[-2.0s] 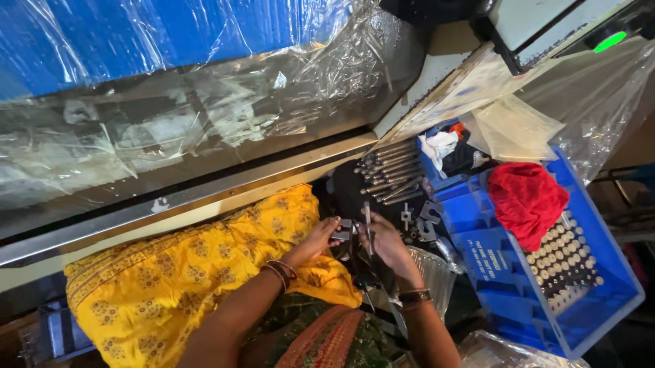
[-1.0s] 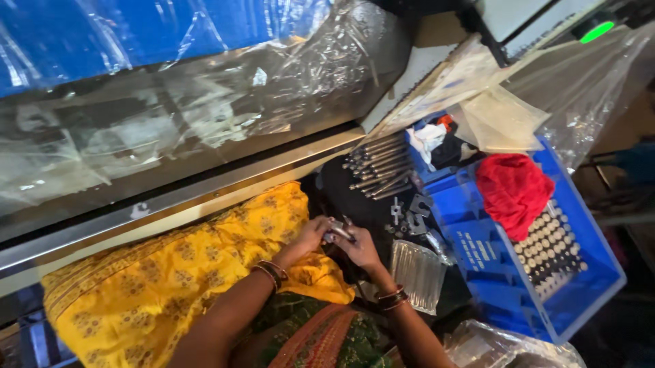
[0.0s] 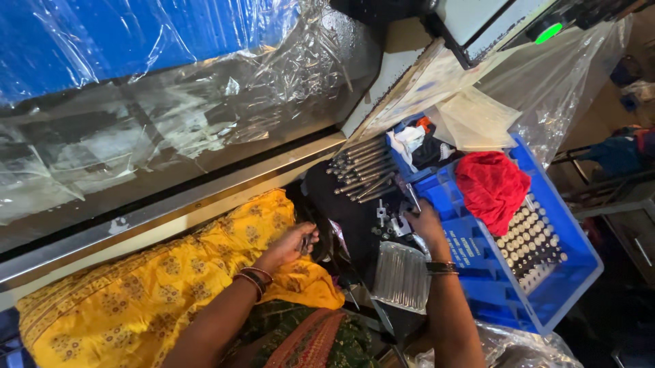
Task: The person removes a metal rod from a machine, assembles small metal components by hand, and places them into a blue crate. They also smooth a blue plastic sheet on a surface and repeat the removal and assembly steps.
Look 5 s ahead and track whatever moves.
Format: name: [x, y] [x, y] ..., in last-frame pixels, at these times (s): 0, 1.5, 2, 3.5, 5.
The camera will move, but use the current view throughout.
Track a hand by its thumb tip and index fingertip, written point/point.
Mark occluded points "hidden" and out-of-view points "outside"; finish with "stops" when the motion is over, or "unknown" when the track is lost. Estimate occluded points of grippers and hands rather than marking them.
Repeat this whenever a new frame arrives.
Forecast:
machined steel rod: [413, 197] [317, 223] [313, 224] [405, 208] [348, 209]
flat metal gauge plates: [307, 242] [305, 236] [305, 236] [286, 229] [299, 224]
left hand: [312, 223]/[313, 231] [302, 217]/[310, 224] [302, 216]/[314, 222] [278, 204]/[284, 217] [294, 217]/[302, 224]
right hand: [403, 210]/[415, 207] [325, 232]/[324, 223] [323, 232]/[320, 223] [395, 219]/[404, 217] [345, 207]/[340, 199]

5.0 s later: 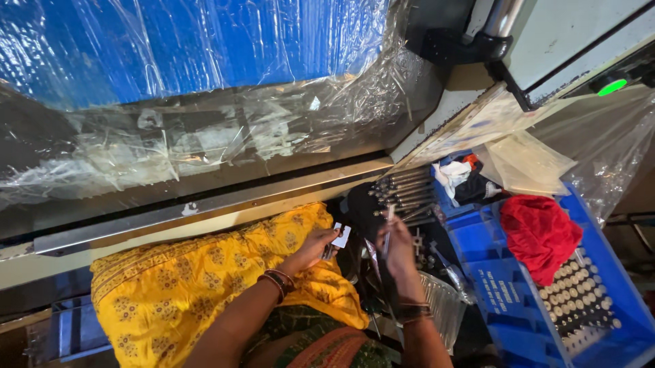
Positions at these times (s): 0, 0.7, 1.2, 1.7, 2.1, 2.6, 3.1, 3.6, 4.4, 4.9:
machined steel rod: [388, 230] [339, 235] [340, 242] [369, 249] [406, 247] [421, 244] [541, 271] [651, 349] hidden hidden
flat metal gauge plates: [339, 237] [332, 237] [333, 243] [328, 247] [385, 244] [393, 244] [401, 244] stops
left hand: [335, 230]/[341, 238] [332, 226]/[337, 236] [331, 231]/[337, 237] [331, 226]/[335, 241] [388, 229]/[387, 242] [419, 239]/[408, 239] [538, 311]/[548, 277] [557, 353]/[601, 326] [544, 348]/[571, 312] [417, 278]/[431, 258]
right hand: [385, 227]/[382, 219] [322, 242]/[337, 231] [329, 250]/[340, 233] [353, 240]/[360, 254] [398, 244]/[390, 250] [411, 250]/[410, 246] [534, 294]/[543, 283] outside [638, 342]/[636, 332] [485, 275]/[490, 270]

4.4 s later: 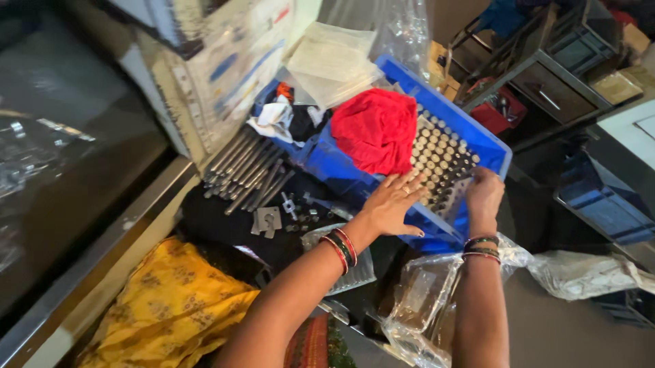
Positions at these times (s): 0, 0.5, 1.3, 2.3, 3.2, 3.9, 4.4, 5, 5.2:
left hand: [421, 234]/[425, 187] [289, 254]/[288, 227] [276, 235]/[260, 220] [250, 253]/[238, 228] [244, 262]/[220, 267] [207, 234]/[215, 250] [233, 237]/[243, 241] [269, 237]/[263, 234] [266, 232]/[260, 233]
right hand: [482, 172]/[477, 163] [344, 207]/[345, 200] [278, 207]/[277, 197] [245, 195]/[259, 191] [243, 268]/[237, 258] [266, 225]/[269, 223] [265, 226]/[256, 213] [281, 248]/[264, 226] [299, 230]/[291, 206]

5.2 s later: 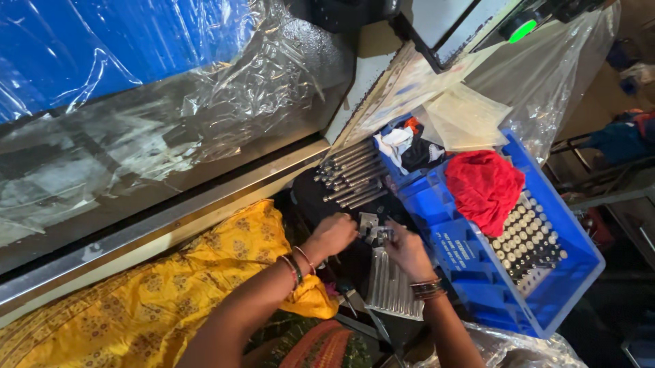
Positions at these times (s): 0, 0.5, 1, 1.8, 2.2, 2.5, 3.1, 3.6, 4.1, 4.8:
left hand: [357, 231]/[350, 230] [349, 202]/[349, 199] [351, 229]/[366, 232] [331, 222]/[352, 226] [323, 220]/[347, 223] [321, 218]/[346, 223] [328, 222]/[346, 223] [332, 226]/[350, 227] [333, 225]/[351, 228] [317, 218]/[349, 226]
right hand: [386, 242]/[388, 219] [356, 224]/[352, 210] [386, 244]/[394, 227] [353, 243]/[347, 229] [351, 242]/[345, 227] [350, 241]/[343, 225] [382, 229]/[381, 219] [403, 238]/[400, 227] [395, 244]/[391, 231] [375, 241]/[370, 232]

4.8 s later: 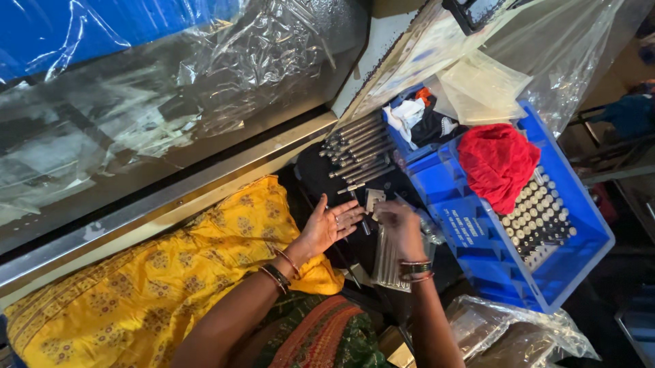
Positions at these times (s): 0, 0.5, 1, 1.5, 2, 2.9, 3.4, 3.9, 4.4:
handful of small metal bits: [336, 223] [336, 226] [336, 229] [334, 227] [330, 223] [307, 231] [261, 227] [187, 223] [83, 295]
left hand: [324, 195]/[357, 203] [334, 204]/[355, 206] [335, 204]/[356, 207] [324, 197]/[356, 204] [316, 194]/[350, 200] [300, 203]/[311, 209] [247, 208]/[258, 202] [152, 238]/[161, 208] [43, 324]/[48, 290]
right hand: [384, 219]/[379, 209] [350, 229]/[337, 224] [398, 203]/[406, 187] [395, 194]/[398, 188] [389, 184]/[391, 176] [311, 234]/[305, 224] [269, 204]/[256, 199] [209, 199]/[180, 199] [86, 267]/[62, 280]

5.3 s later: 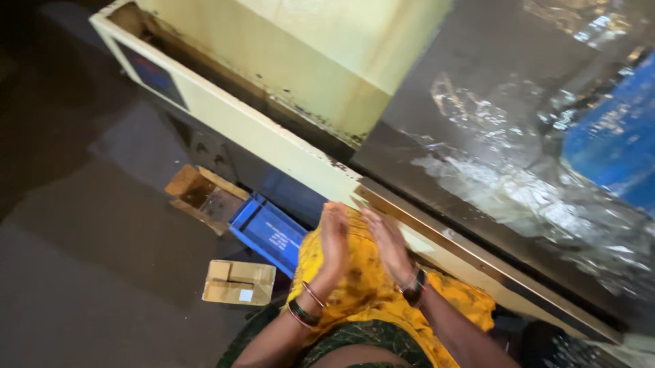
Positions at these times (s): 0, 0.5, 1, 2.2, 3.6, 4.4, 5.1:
left hand: [329, 211]/[335, 198] [471, 314]/[474, 301] [465, 364]/[476, 349] outside outside outside outside
right hand: [378, 223]/[365, 211] [476, 347]/[481, 338] outside/[483, 360] outside outside outside outside

